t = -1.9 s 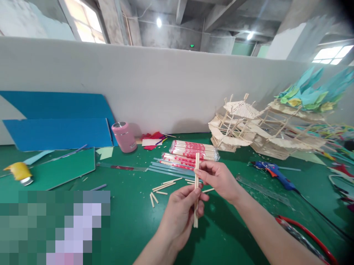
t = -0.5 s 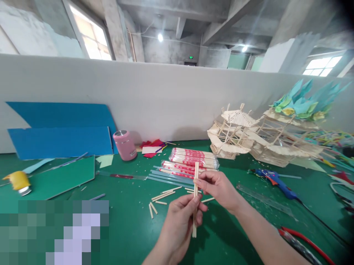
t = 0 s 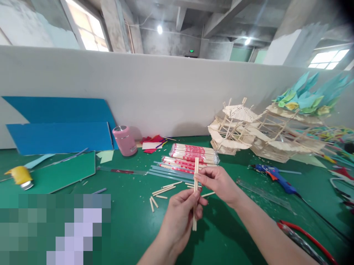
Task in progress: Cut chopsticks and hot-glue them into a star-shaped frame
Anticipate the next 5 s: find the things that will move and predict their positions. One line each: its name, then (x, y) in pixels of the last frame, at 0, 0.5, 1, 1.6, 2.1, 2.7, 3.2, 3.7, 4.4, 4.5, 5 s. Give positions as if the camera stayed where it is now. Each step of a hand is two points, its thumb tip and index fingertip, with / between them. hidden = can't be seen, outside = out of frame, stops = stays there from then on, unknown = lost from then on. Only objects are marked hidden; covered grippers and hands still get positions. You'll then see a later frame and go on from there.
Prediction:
long wooden chopstick: (195, 194) (196, 194) (192, 193) (195, 196) (196, 195) (195, 194) (201, 204) (204, 207) stops
short cut chopstick piece: (197, 175) (197, 176) (194, 175) (198, 178) (199, 178) (200, 178) (210, 189) (215, 195) stops
short cut chopstick piece: (196, 213) (196, 214) (194, 212) (194, 215) (194, 213) (192, 213) (193, 221) hidden hidden hidden hidden
left hand: (201, 190)/(204, 193) (202, 191)/(204, 193) (198, 189)/(200, 189) (202, 192)/(202, 196) (202, 195)/(204, 195) (203, 195)/(203, 196) (209, 205)/(210, 211) (209, 209)/(212, 219) (208, 205)/(211, 219) (208, 205)/(211, 219) (208, 205)/(209, 217)
right hand: (195, 176)/(198, 186) (196, 177)/(199, 186) (198, 172)/(197, 182) (192, 182)/(193, 187) (194, 179)/(195, 186) (194, 180)/(196, 187) (203, 190)/(201, 197) (206, 199)/(206, 207) (207, 198)/(205, 204) (207, 197)/(205, 204) (207, 196)/(203, 200)

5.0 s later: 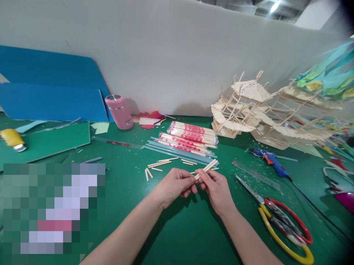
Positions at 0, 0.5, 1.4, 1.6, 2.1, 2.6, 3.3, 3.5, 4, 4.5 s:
right hand: (200, 171)/(196, 174) (200, 171)/(195, 173) (200, 171)/(196, 176) (200, 172)/(198, 180) (199, 173)/(196, 177) (199, 174)/(195, 176) (200, 174)/(197, 178) (200, 174)/(198, 179) stops

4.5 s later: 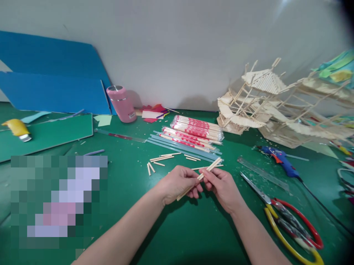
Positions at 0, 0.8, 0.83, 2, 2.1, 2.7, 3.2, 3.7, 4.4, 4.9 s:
long wooden chopstick: (199, 178) (199, 178) (199, 178) (199, 177) (199, 178) (199, 177) (199, 178) (199, 178) (200, 176) (196, 171)
short cut chopstick piece: (211, 168) (213, 167) (214, 167) (213, 168) (212, 168) (213, 168) (211, 169) (212, 168) (213, 168) (223, 180)
left hand: (209, 179)/(208, 188) (206, 179)/(207, 187) (206, 179)/(207, 187) (206, 179)/(206, 188) (206, 179)/(207, 189) (207, 177)/(206, 188) (205, 177)/(204, 188) (206, 178)/(204, 188) (206, 177)/(205, 186) (201, 174)/(200, 179)
right hand: (204, 170)/(203, 177) (204, 169)/(199, 174) (204, 169)/(200, 174) (204, 171)/(199, 173) (204, 171)/(199, 173) (204, 170)/(203, 178) (203, 170)/(201, 176) (204, 170)/(201, 175) (204, 170)/(200, 174) (212, 181)/(209, 182)

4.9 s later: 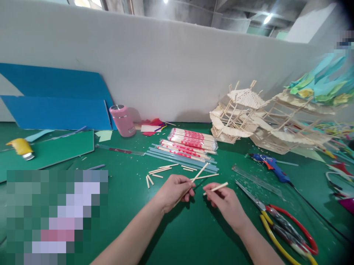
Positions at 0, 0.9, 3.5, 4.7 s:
long wooden chopstick: (192, 182) (189, 195) (191, 168) (186, 170)
short cut chopstick piece: (216, 188) hidden (212, 221) (212, 221)
blue hot glue gun: (271, 165) (271, 165) hidden (236, 183)
left hand: (197, 184)/(197, 189) (193, 192)/(196, 200) (193, 169)/(196, 174) (188, 170)/(192, 175)
right hand: (207, 190)/(205, 192) (195, 203)/(188, 193) unknown

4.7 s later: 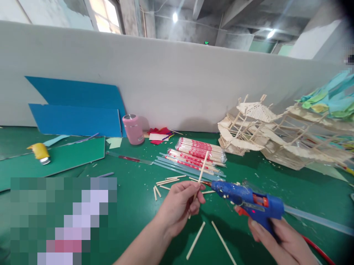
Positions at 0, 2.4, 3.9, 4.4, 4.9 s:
right hand: (254, 231)/(252, 228) (253, 229)/(249, 217) (252, 229)/(245, 215) (254, 228)/(247, 217) (254, 222)/(247, 211)

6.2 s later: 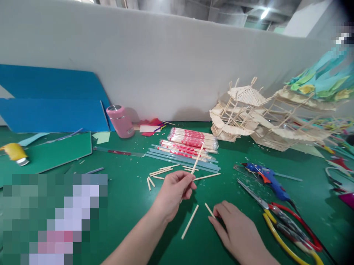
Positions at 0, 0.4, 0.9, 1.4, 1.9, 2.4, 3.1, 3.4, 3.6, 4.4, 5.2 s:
long wooden chopstick: (192, 174) (194, 175) (192, 176) (194, 177) (196, 178) stops
short cut chopstick piece: (215, 219) (216, 216) (217, 210) (220, 189) (213, 191) stops
left hand: (196, 175)/(196, 180) (197, 175)/(197, 182) (197, 175)/(196, 182) (198, 176)/(199, 183) (200, 178)/(201, 186) (201, 179)/(202, 186) (201, 179)/(202, 188) stops
right hand: (213, 217)/(216, 220) (215, 211)/(217, 217) (216, 205)/(214, 207) (219, 188)/(215, 191) (208, 188)/(207, 191) (208, 189)/(207, 192) stops

